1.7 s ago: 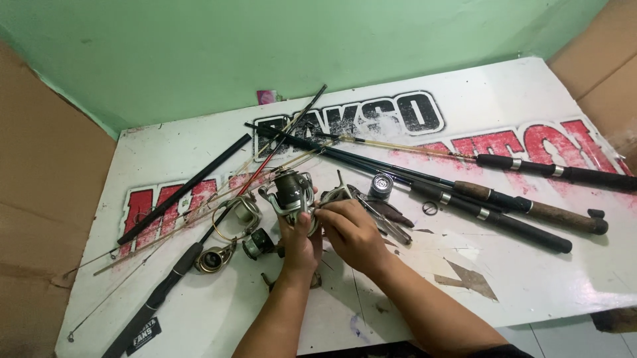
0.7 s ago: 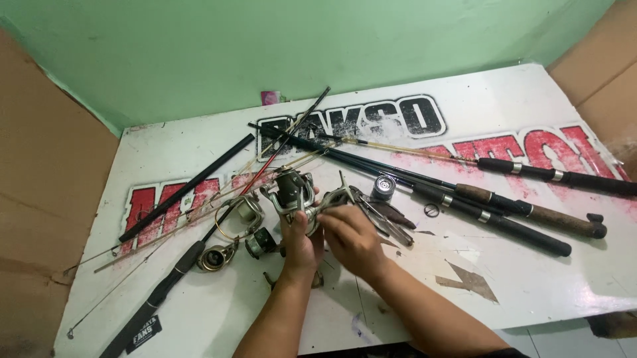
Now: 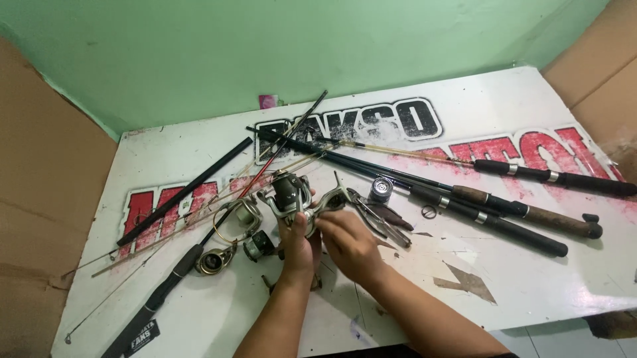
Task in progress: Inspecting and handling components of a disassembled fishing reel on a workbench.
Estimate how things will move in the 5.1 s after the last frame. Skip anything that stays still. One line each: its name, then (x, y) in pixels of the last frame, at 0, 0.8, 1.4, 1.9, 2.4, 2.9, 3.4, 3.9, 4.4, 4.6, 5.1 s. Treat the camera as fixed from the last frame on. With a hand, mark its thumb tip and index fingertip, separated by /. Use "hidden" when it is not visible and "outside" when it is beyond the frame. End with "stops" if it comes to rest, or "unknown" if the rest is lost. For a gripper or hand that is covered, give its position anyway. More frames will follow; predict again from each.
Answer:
silver spinning reel with dark spool: (294, 204) (296, 204) (296, 205) (298, 206) (295, 205) (295, 203) (307, 207) (327, 203) (333, 212) (334, 213) (334, 218)
small dark gray-brown cloth: (334, 203) (336, 202) (337, 201) (338, 204) (339, 202) (337, 203) (338, 218) (340, 213) (328, 238) (324, 230) (329, 252)
left hand: (298, 213)/(289, 190) (312, 215)/(291, 190) (294, 214)/(288, 189) (300, 229)/(296, 186) (321, 228)/(293, 194) (308, 219)/(305, 187) (275, 220)/(302, 194) (303, 215)/(313, 198) (317, 225)/(337, 222) (322, 217)/(345, 215) (324, 223)/(338, 227)
right hand: (323, 225)/(315, 222) (333, 210)/(326, 206) (328, 222)/(322, 218) (329, 224)/(320, 223) (328, 217)/(322, 217) (330, 221)/(326, 219) (333, 219)/(334, 217) (327, 229)/(326, 228) (333, 245)/(327, 241) (330, 260)/(322, 256) (330, 254)/(324, 249)

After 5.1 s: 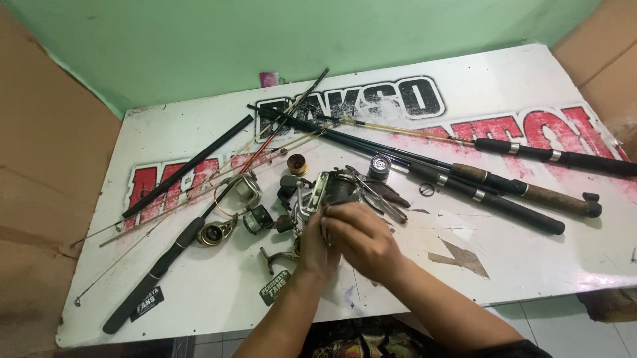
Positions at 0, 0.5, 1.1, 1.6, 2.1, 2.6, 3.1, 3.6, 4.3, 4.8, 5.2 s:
silver spinning reel with dark spool: (333, 195) (327, 195) (327, 196) (324, 196) (321, 202) (316, 201) (320, 207) (323, 210) (335, 204) stops
small dark gray-brown cloth: (327, 227) (320, 218) (321, 221) (319, 225) (352, 195) (341, 219) (370, 209) (359, 230) (382, 212) (375, 212) (367, 209)
left hand: (323, 200)/(337, 204) (318, 205)/(331, 209) (312, 204)/(329, 209) (312, 208)/(329, 203) (300, 197)/(325, 194) (296, 200)/(322, 192) (294, 200)/(323, 198) (301, 200)/(332, 192) (331, 203)/(344, 184) (345, 210)/(342, 190) (336, 208)/(336, 185)
right hand: (328, 228)/(322, 224) (322, 235)/(317, 236) (323, 238)/(317, 237) (326, 226)/(318, 225) (353, 207)/(355, 193) (336, 216)/(333, 212) (379, 196)/(377, 189) (357, 204)/(342, 200) (359, 195)/(357, 178) (360, 185)/(358, 181) (352, 182)/(350, 174)

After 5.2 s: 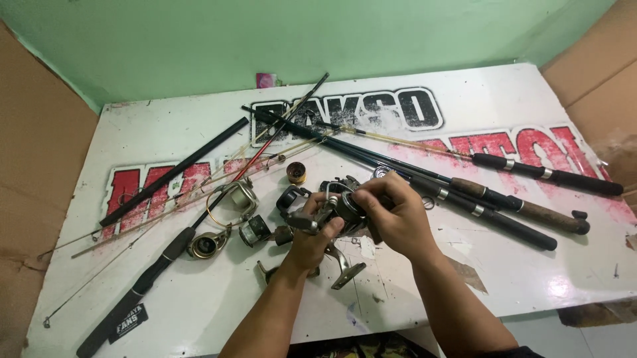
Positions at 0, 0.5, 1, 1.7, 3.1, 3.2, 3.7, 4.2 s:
silver spinning reel with dark spool: (338, 212) (316, 201) (315, 197) (315, 197) (305, 198) stops
small dark gray-brown cloth: (375, 221) (333, 230) (337, 220) (337, 223) (343, 216) (344, 216) (345, 224) (356, 207)
left hand: (342, 219)/(341, 195) (304, 198)/(303, 187) (303, 192)/(305, 183) (303, 195)/(300, 186) (304, 199)/(304, 187) (307, 197)/(303, 186) (303, 199)/(295, 191) (313, 190)/(296, 179)
right hand: (360, 193)/(358, 185) (319, 232)/(315, 217) (329, 224)/(324, 214) (327, 232)/(326, 223) (346, 212)/(342, 202) (342, 216)/(340, 205) (341, 226)/(337, 217) (349, 209)/(349, 198)

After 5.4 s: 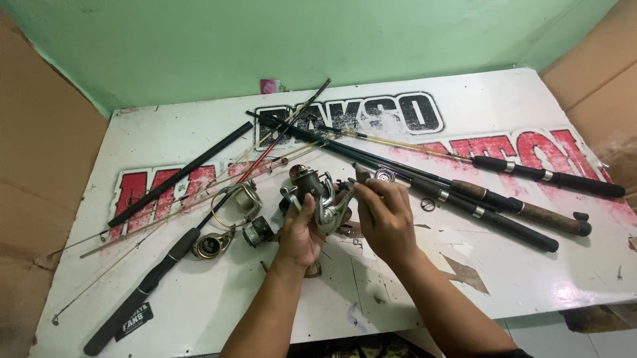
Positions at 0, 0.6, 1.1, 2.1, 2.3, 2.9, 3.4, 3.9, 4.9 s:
silver spinning reel with dark spool: (317, 197) (314, 195) (310, 195) (315, 197) (307, 195) (302, 193) (308, 194) (310, 192) (312, 201)
small dark gray-brown cloth: (362, 179) (353, 179) (344, 187) (348, 186) (343, 193) (342, 194) (345, 201) (344, 215) (360, 201)
left hand: (308, 197)/(317, 182) (306, 196)/(315, 180) (304, 197)/(310, 179) (306, 199)/(307, 180) (300, 197)/(302, 176) (291, 196)/(304, 183) (302, 195)/(319, 176) (297, 197)/(317, 176) (328, 207)/(303, 181)
right hand: (359, 192)/(354, 187) (354, 196)/(342, 192) (339, 210)/(331, 207) (347, 208)/(342, 195) (334, 223)/(331, 209) (333, 216)/(329, 204) (336, 211)/(329, 200) (328, 219)/(327, 215) (372, 199)/(370, 193)

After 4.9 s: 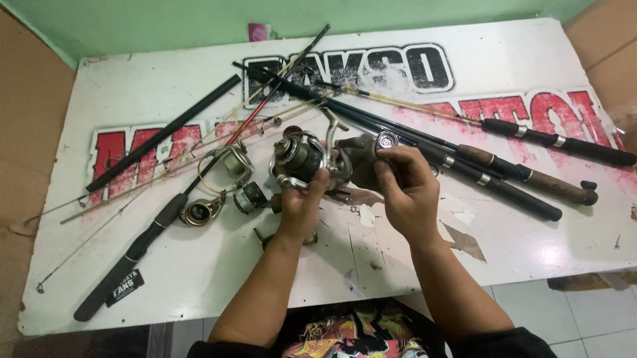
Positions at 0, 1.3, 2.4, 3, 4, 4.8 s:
silver spinning reel with dark spool: (309, 164) (305, 164) (348, 165) (353, 168) (352, 189) (348, 184)
small dark gray-brown cloth: (362, 164) (344, 191) (389, 157) (391, 179) (399, 210) (378, 229)
left hand: (327, 170)/(298, 141) (307, 167)/(311, 155) (340, 178)/(321, 154) (337, 186)/(319, 167) (335, 188)/(332, 176) (292, 219)/(284, 206)
right hand: (376, 162)/(375, 155) (344, 201)/(337, 197) (399, 150)/(391, 142) (387, 174)/(385, 167) (393, 159)/(372, 168) (358, 221)/(358, 208)

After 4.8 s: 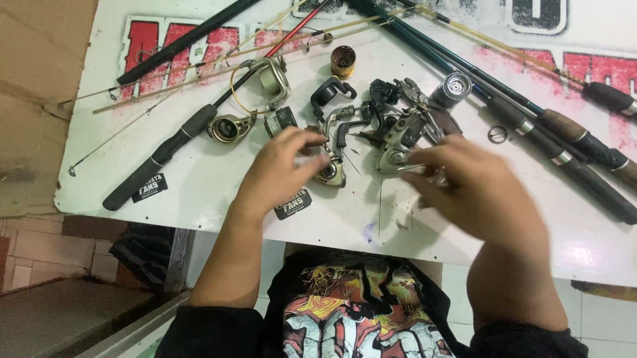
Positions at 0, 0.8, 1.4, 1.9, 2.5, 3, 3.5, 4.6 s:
small dark gray-brown cloth: (430, 194) (402, 223) (401, 221) (398, 222) (400, 219) (413, 194) (466, 190) (419, 215)
bronze reel body with shaft: (329, 171) (355, 158) (369, 156) (369, 157) (378, 153) (418, 134) (509, 124) (369, 73)
silver reel rotor with bail wire: (269, 82) (269, 82) (268, 79) (274, 81) (302, 74) (358, 52) (377, 108) (379, 133)
left hand: (329, 158)/(322, 140) (358, 174)/(344, 148) (296, 101)/(276, 88) (300, 111)/(291, 93) (303, 86)/(306, 58) (323, 48)/(323, 12) (356, 62)/(372, 60) (343, 76)/(357, 60)
right hand: (408, 178)/(412, 164) (349, 166)/(363, 140) (353, 155)/(366, 131) (350, 156)/(364, 132) (359, 153)/(374, 130) (402, 133)/(420, 105) (528, 98)/(540, 65) (374, 173)/(390, 115)

